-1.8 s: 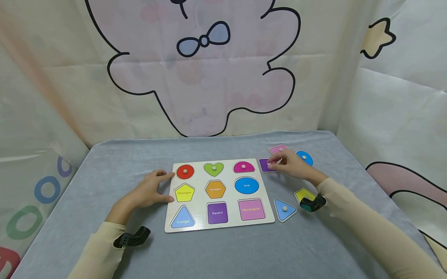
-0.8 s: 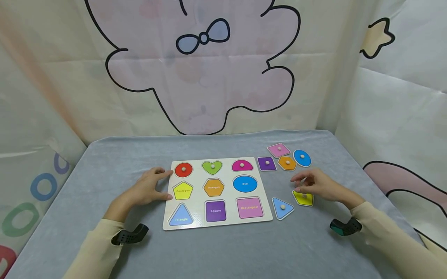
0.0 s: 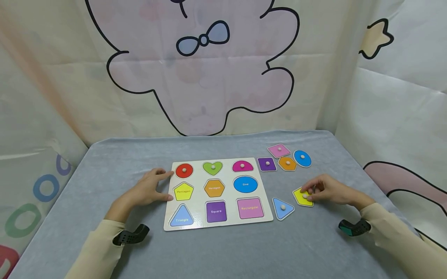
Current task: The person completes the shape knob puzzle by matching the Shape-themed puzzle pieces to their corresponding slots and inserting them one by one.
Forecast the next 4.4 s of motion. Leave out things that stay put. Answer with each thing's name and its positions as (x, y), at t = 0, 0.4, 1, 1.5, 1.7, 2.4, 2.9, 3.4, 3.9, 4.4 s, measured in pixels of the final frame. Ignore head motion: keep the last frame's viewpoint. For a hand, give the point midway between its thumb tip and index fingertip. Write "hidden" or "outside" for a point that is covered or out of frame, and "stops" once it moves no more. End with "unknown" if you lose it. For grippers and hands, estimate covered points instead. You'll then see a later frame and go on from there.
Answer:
yellow pentagon puzzle piece: (304, 197) (304, 197) (290, 183) (278, 181) (272, 180) (254, 180) (243, 182) (233, 182) (219, 181) (207, 182)
right hand: (309, 197) (309, 197) (296, 185) (283, 182) (277, 181) (258, 180) (247, 182) (236, 183) (223, 181) (210, 183)

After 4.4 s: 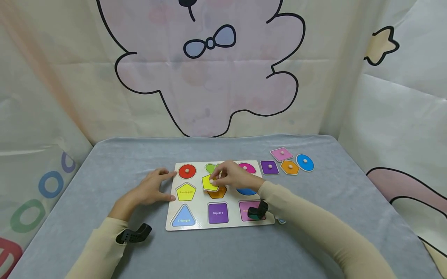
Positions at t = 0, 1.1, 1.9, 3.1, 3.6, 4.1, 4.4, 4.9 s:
yellow pentagon puzzle piece: (210, 183) (188, 191) stops
right hand: (213, 184) (190, 191) (187, 193) (186, 191) (190, 183) (201, 178) (214, 175) (235, 171)

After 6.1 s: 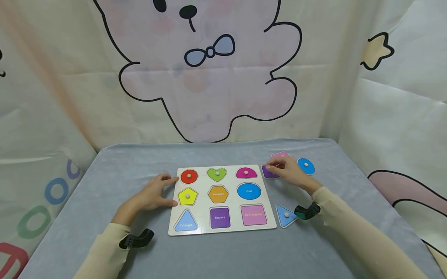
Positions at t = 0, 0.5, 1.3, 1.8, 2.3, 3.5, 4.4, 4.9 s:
orange hexagon puzzle piece: hidden hidden (290, 172) (290, 172) (287, 170) (260, 176) (247, 180) (238, 185)
right hand: (269, 167) (280, 167) (294, 172) (295, 173) (292, 172) (263, 177) (251, 182) (242, 186)

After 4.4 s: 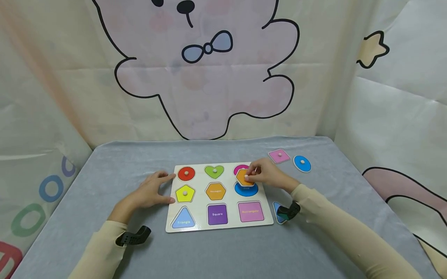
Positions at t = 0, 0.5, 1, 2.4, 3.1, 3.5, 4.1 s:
orange hexagon puzzle piece: (245, 177) (236, 182) (226, 186) (215, 190) stops
right hand: (249, 179) (240, 183) (229, 186) (217, 192) (217, 192) (217, 192) (227, 187)

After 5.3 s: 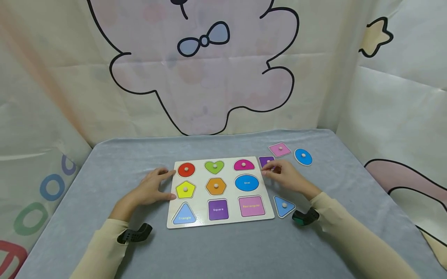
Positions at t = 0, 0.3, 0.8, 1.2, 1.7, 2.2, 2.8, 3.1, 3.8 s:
right hand: (266, 174) (273, 171) (283, 168) (289, 165) (298, 160) (306, 154) (308, 155) (308, 156) (303, 155)

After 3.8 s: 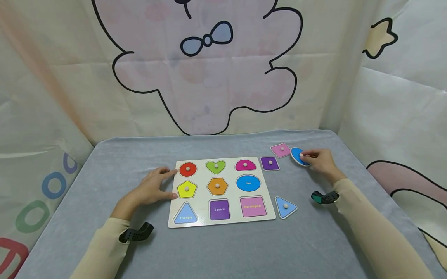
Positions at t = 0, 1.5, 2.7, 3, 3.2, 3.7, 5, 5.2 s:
blue oval puzzle piece: (300, 157) (280, 161) (263, 172) (258, 177) (255, 178) (249, 181) stops
right hand: (305, 156) (286, 161) (268, 173) (262, 177) (259, 180) (252, 182) stops

